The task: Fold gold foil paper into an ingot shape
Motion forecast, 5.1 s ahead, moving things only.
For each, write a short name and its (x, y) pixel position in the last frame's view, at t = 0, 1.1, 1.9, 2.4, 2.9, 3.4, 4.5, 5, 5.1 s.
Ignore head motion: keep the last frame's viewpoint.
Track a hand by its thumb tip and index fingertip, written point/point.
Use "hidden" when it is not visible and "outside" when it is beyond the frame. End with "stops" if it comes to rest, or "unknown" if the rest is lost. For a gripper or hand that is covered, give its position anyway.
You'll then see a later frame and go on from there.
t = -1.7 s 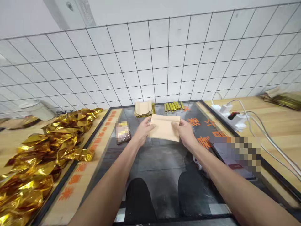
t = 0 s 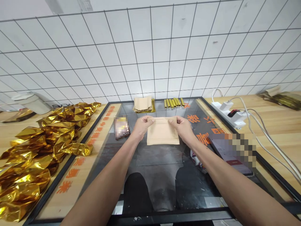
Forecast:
gold foil paper with tan backing: (163, 131) (162, 130) (163, 130) (170, 134) (163, 127) (160, 124) (159, 126) stops
left hand: (157, 120)/(154, 121) (157, 121)/(154, 122) (156, 120)/(154, 122) (167, 139)/(167, 136) (165, 136)/(165, 137) (162, 133)/(166, 134) (157, 136)/(159, 138) (160, 138)/(161, 139) (163, 141)/(164, 142)
right hand: (169, 120)/(169, 122) (171, 122)/(170, 120) (170, 120)/(170, 121) (172, 123)/(171, 123) (172, 121)/(170, 117) (168, 132)/(167, 133) (165, 134)/(165, 134) (164, 129)/(164, 132) (165, 128)/(161, 127)

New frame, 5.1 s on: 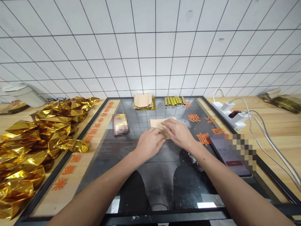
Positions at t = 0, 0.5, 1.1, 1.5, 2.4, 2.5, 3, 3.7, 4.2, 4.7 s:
gold foil paper with tan backing: (160, 126) (163, 130) (165, 133) (165, 133) (173, 130) (172, 129) (163, 133) (166, 132) (168, 131) (168, 131)
left hand: (163, 139)/(164, 141) (162, 140)/(165, 142) (163, 135)/(164, 124) (164, 137)/(162, 126) (162, 140)/(162, 126) (161, 139)/(162, 125) (164, 138)/(161, 127) (163, 138)/(159, 127) (164, 141)/(164, 133) (165, 141)/(164, 143)
right hand: (165, 126)/(161, 126) (164, 130)/(162, 123) (164, 129)/(165, 121) (167, 128)/(167, 119) (152, 133)/(154, 123) (153, 132)/(155, 123) (163, 126)/(165, 118) (173, 123)/(175, 116) (177, 122)/(179, 115) (177, 122)/(177, 116)

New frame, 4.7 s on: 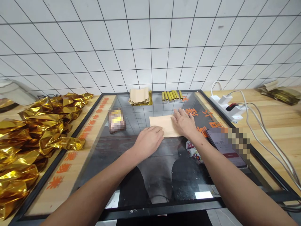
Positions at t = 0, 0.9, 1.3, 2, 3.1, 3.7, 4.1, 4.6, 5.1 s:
gold foil paper with tan backing: (166, 126) (159, 121) stops
left hand: (162, 136)/(162, 138) (158, 131)/(157, 134) (151, 127)/(151, 132) (149, 127)/(148, 132) stops
right hand: (174, 117)/(174, 110) (166, 128)/(166, 132) (168, 124)/(170, 128) (168, 123)/(171, 125) (166, 122)/(174, 127) stops

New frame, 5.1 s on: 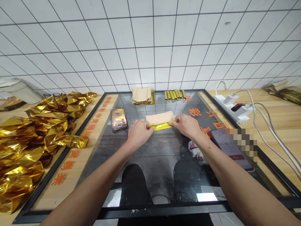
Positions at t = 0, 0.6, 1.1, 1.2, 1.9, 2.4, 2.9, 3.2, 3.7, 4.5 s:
left hand: (152, 127)/(149, 132) (152, 128)/(148, 132) (151, 128)/(150, 123) (152, 128)/(157, 122) (156, 132)/(160, 132) (158, 133)/(163, 130) stops
right hand: (169, 120)/(177, 126) (169, 121)/(176, 126) (169, 120)/(176, 125) (169, 120)/(176, 125) (175, 115)/(179, 125) (174, 122)/(177, 124) (174, 122)/(177, 124) (174, 122)/(177, 124) (169, 121)/(176, 118) (170, 118)/(177, 118)

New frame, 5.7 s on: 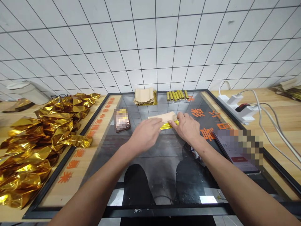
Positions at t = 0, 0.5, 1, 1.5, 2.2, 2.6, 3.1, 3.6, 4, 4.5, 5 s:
left hand: (159, 129)/(164, 124) (170, 141)/(171, 131) (170, 143)/(172, 133) (170, 143)/(173, 134) (170, 144)/(172, 133) (158, 149)/(163, 138) (157, 139)/(159, 130) (167, 139)/(167, 129) (167, 138)/(168, 129) (166, 139)/(169, 129) (162, 136)/(162, 130)
right hand: (171, 120)/(179, 119) (170, 120)/(178, 119) (175, 119)/(178, 118) (183, 116)/(182, 118) (171, 121)/(173, 121) (171, 121)/(173, 121) (171, 121)/(173, 121) (173, 120)/(175, 119) (179, 114)/(176, 112) (161, 126)/(160, 115) (168, 120)/(167, 112)

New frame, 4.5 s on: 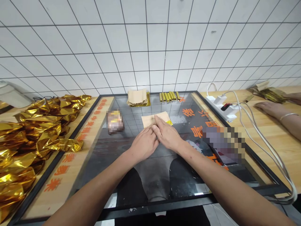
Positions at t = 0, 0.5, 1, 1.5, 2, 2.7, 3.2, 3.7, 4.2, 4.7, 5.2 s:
gold foil paper with tan backing: (154, 121) (153, 121) (155, 120) (155, 114) (152, 128) (162, 131) (159, 129) stops
left hand: (160, 139)/(162, 129) (155, 136)/(156, 130) (147, 128)/(149, 130) (148, 117)/(146, 121) (152, 127)/(151, 126) (162, 144)/(159, 135) (157, 138)/(161, 136) (156, 135)/(156, 141) (150, 135)/(150, 137) (151, 136)/(150, 137) (152, 136)/(150, 135)
right hand: (154, 126)/(153, 115) (161, 120)/(159, 112) (162, 119)/(161, 112) (163, 118)/(161, 118) (163, 115)/(162, 108) (168, 120)/(167, 114) (165, 136)/(158, 133) (163, 131)/(161, 136) (163, 128)/(163, 127) (164, 127)/(164, 125) (164, 127)/(165, 125)

